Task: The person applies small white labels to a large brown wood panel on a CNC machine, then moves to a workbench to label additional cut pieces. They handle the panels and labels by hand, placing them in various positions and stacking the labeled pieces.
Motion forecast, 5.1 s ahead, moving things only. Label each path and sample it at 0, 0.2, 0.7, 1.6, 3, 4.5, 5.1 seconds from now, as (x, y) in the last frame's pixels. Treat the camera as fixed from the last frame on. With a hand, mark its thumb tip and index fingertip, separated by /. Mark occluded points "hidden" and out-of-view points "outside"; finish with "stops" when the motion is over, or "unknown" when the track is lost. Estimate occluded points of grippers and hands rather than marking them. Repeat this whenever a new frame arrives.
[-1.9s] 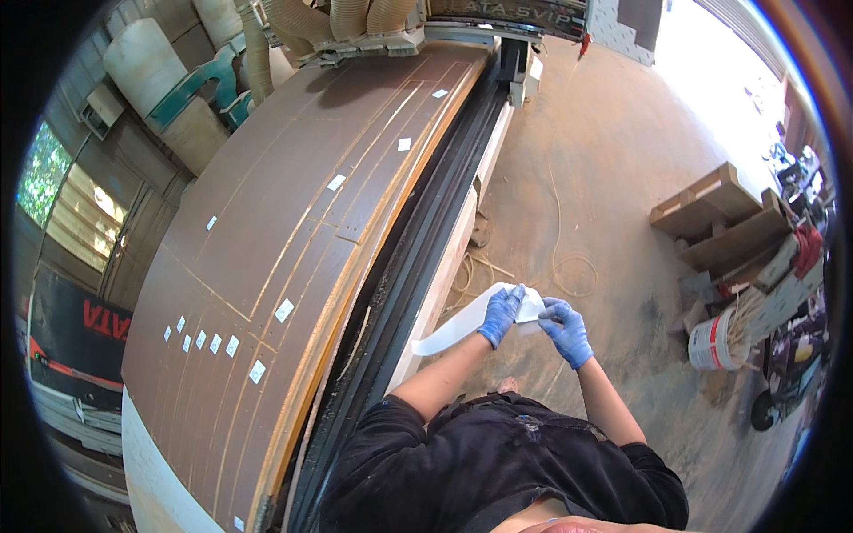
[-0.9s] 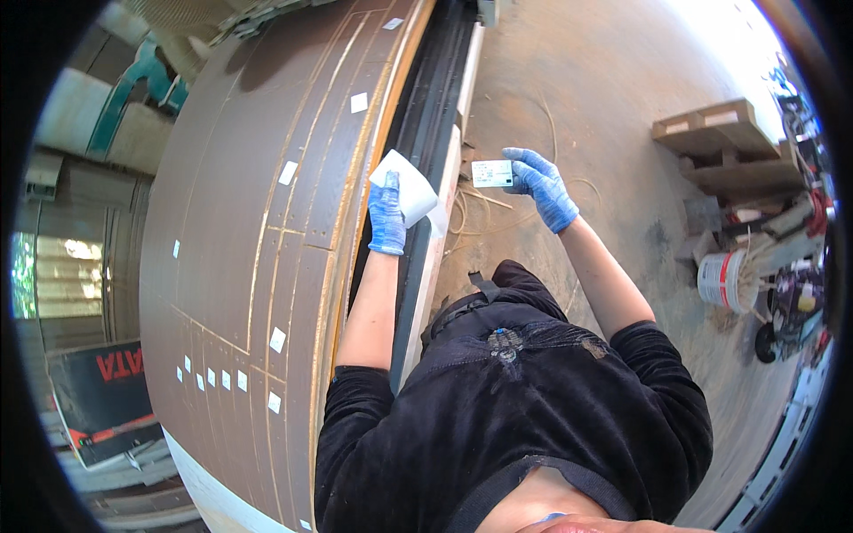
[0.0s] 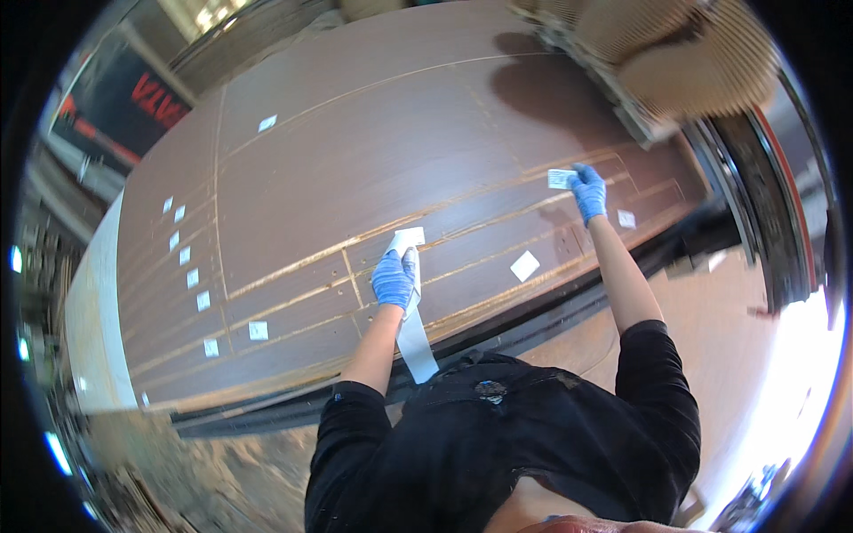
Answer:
small white label: (561, 179) (556, 148) (543, 146) (551, 148) stops
white backing paper strip: (412, 326) (412, 323) (408, 306) (409, 319) (364, 306) (362, 318) (457, 370)
left hand: (411, 250)/(401, 252) (413, 251)/(400, 261) (407, 255)/(399, 253) (405, 246)/(396, 241) (305, 291)/(299, 268) (250, 274)/(243, 264) (424, 367)/(427, 358)
right hand: (572, 177)/(572, 167) (563, 143)/(563, 137) (554, 139)/(551, 138) (519, 199)/(519, 194) (466, 380)/(470, 373) (503, 357)/(501, 350) (502, 362)/(503, 356)

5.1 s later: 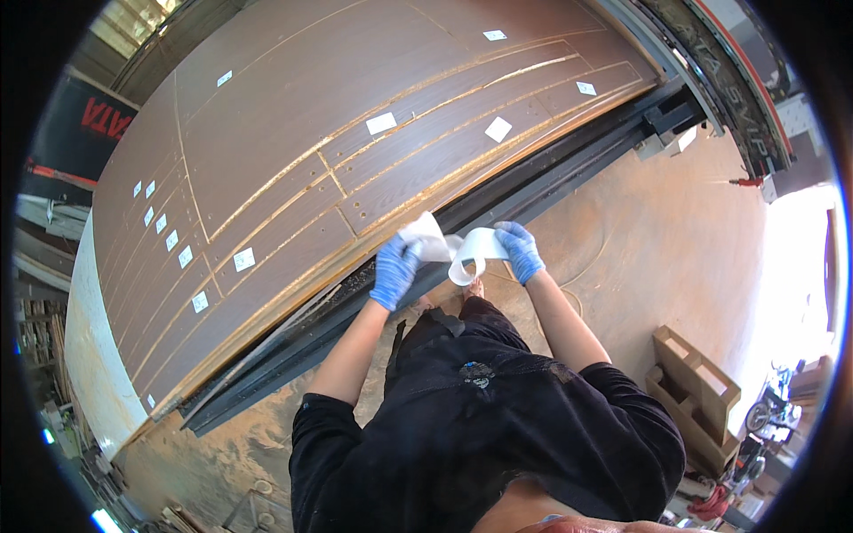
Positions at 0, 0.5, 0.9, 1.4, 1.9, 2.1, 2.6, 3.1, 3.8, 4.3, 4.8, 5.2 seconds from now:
white backing paper strip: (453, 245) (469, 272) (457, 339) (519, 488) (583, 514) (591, 505) (626, 485) (620, 486) hidden hidden hidden hidden
left hand: (418, 243)/(419, 233) (480, 296)/(472, 283) (478, 345)/(465, 342) (528, 488)/(527, 493) (595, 507)/(588, 510) (603, 500)/(597, 501) (632, 484)/(629, 483) (623, 491)/(620, 490) (478, 522)/(476, 519) (427, 511)/(427, 508) (335, 528)/(337, 523) (283, 489)/(283, 486)
right hand: (498, 231)/(496, 226) (485, 274)/(478, 272) (480, 330)/(474, 329) (489, 379)/(488, 377) (497, 438)/(495, 434) (479, 430)/(477, 426) (464, 479)/(463, 477) (524, 490)/(519, 485) (515, 421)/(514, 411) (432, 458)/(433, 451) (320, 477)/(321, 467) (177, 426)/(169, 415)

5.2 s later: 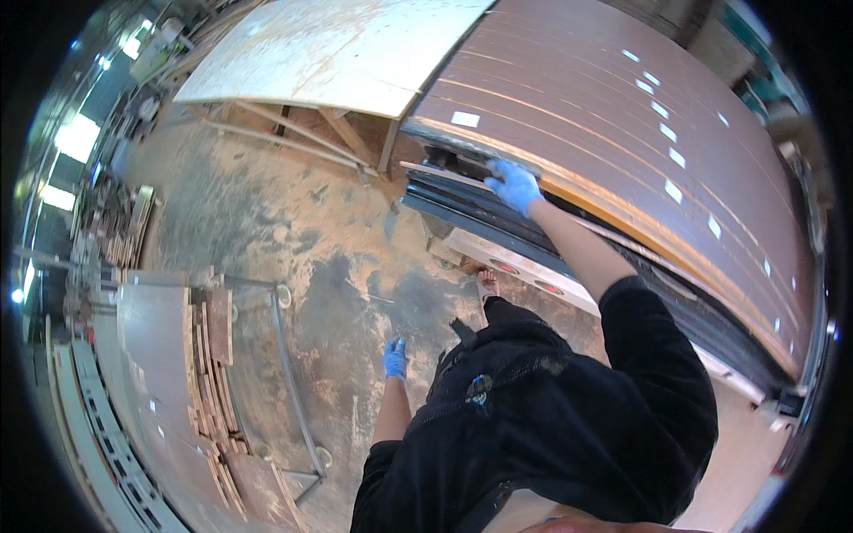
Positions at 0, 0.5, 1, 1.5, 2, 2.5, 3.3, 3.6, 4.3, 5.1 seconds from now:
long narrow brown wood strip: (600, 176) (551, 147) (584, 134) (601, 168) (387, 60) (320, 72) (251, 68) (240, 72) (213, 78) (185, 88)
left hand: (402, 338)/(399, 334) (435, 377)/(432, 378) (411, 343)/(409, 345) (405, 304)/(401, 308) (324, 276)/(328, 280) (263, 218)/(267, 220) (229, 239)/(229, 237) (191, 182)/(193, 184) (181, 183)/(184, 187) (180, 85)/(186, 86)
right hand: (488, 179)/(491, 163) (429, 124)/(432, 118) (474, 84)/(469, 66) (611, 184)/(612, 150) (376, 63)/(383, 43) (325, 100)/(340, 79) (247, 92)/(250, 80) (234, 92)/(236, 82) (203, 90)/(205, 82) (181, 87)/(184, 86)

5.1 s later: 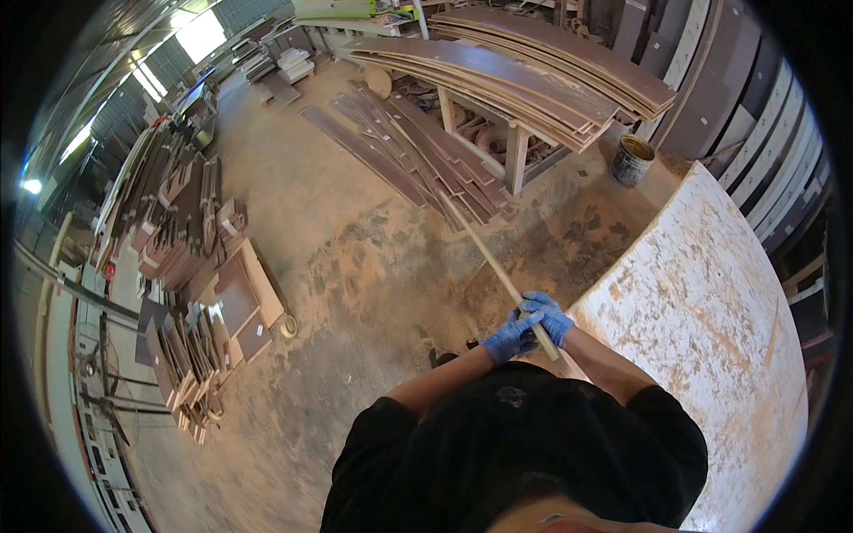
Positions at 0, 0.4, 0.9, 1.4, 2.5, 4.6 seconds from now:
long narrow brown wood strip: (462, 223) (448, 157) (459, 125) hidden hidden hidden
left hand: (537, 314)/(536, 308) (445, 189)/(441, 191) (526, 203)/(523, 203) (603, 193)/(600, 194) (665, 147)/(663, 148) unknown
right hand: (523, 303)/(522, 294) (472, 177)/(490, 162) (599, 229)/(601, 232) (671, 205)/(677, 206) (710, 191)/(714, 198) (786, 292)/(784, 297)

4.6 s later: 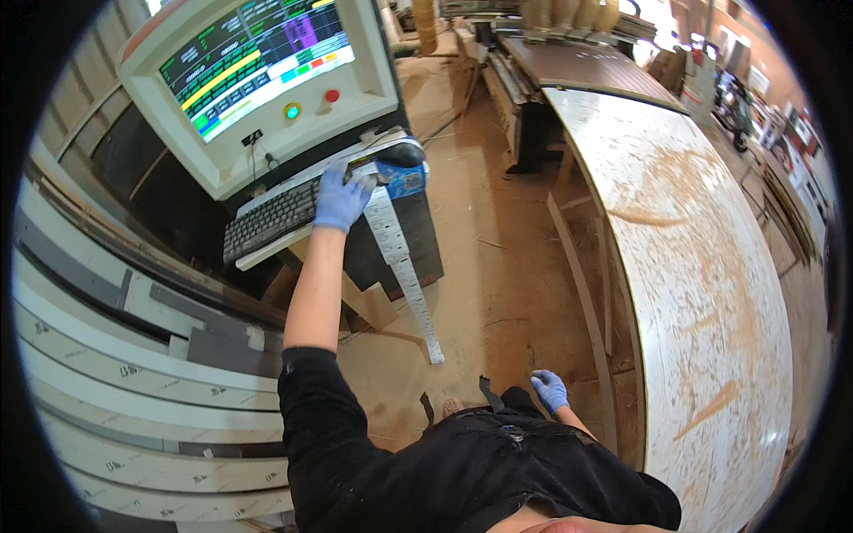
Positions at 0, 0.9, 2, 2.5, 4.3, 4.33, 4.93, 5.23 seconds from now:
long strip of printed labels: (307, 177) (351, 217) (402, 295) (400, 296) (395, 297) (395, 297) (406, 293) (440, 270)
short piece of label sheet: hidden hidden hidden hidden hidden hidden (351, 257) (396, 262)
left hand: (330, 185)/(343, 171) (448, 246)/(443, 246) (342, 264)/(326, 254) (315, 261)/(321, 255) (345, 245)/(349, 238) (345, 246)/(348, 239) (334, 254)/(342, 255) (382, 249)/(392, 252)
right hand: (534, 380)/(536, 373) (478, 231)/(471, 223) (506, 351)/(504, 347) (505, 351)/(503, 347) (393, 266)/(391, 268) (394, 266)/(392, 268) (409, 251)/(407, 254) (445, 215)/(442, 214)

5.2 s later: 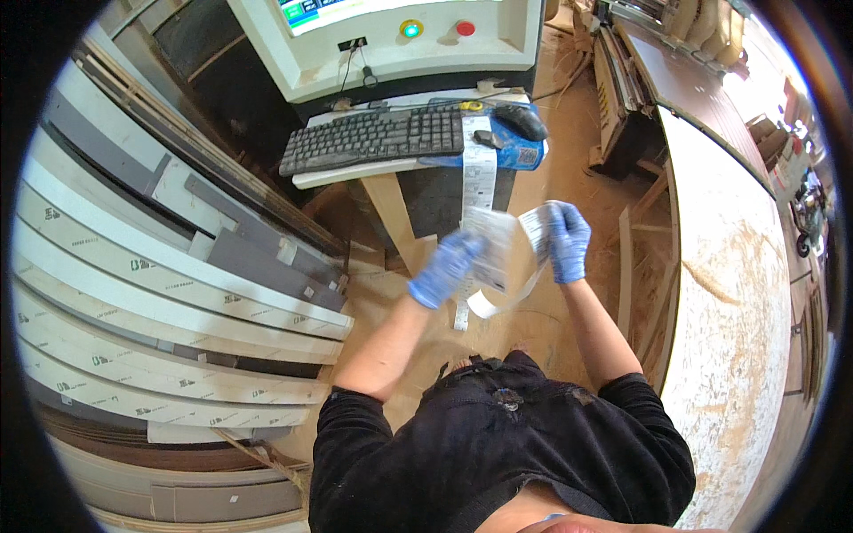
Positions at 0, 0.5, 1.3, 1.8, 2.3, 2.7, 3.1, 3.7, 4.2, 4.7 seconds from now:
long strip of printed labels: (532, 273) (486, 159) (451, 106) (429, 116) (429, 116) (429, 116) hidden hidden hidden hidden
short piece of label sheet: (488, 247) (385, 59) (332, 106) (500, 117) (649, 147) (657, 133) (626, 83) (592, 53) (552, 37) (565, 21)
small white label: hidden hidden hidden hidden hidden hidden hidden (610, 53) (614, 37) (642, 50)
left hand: (478, 227)/(487, 233) (375, 61)/(385, 60) (305, 111)/(312, 105) (482, 108)/(492, 103) (634, 136)/(644, 140) (649, 125)/(654, 129) (620, 79)/(624, 83) (588, 47)/(590, 50) (549, 32)/(551, 36) (561, 16)/(563, 19)
right hand: (552, 212)/(547, 209) (568, 251)/(554, 238) (523, 104)/(525, 108) (581, 123)/(574, 118) (678, 158)/(670, 153) (673, 140)/(670, 131) (638, 89)/(637, 85) (616, 56)/(616, 54) (619, 37)/(620, 37) (644, 49)/(647, 49)

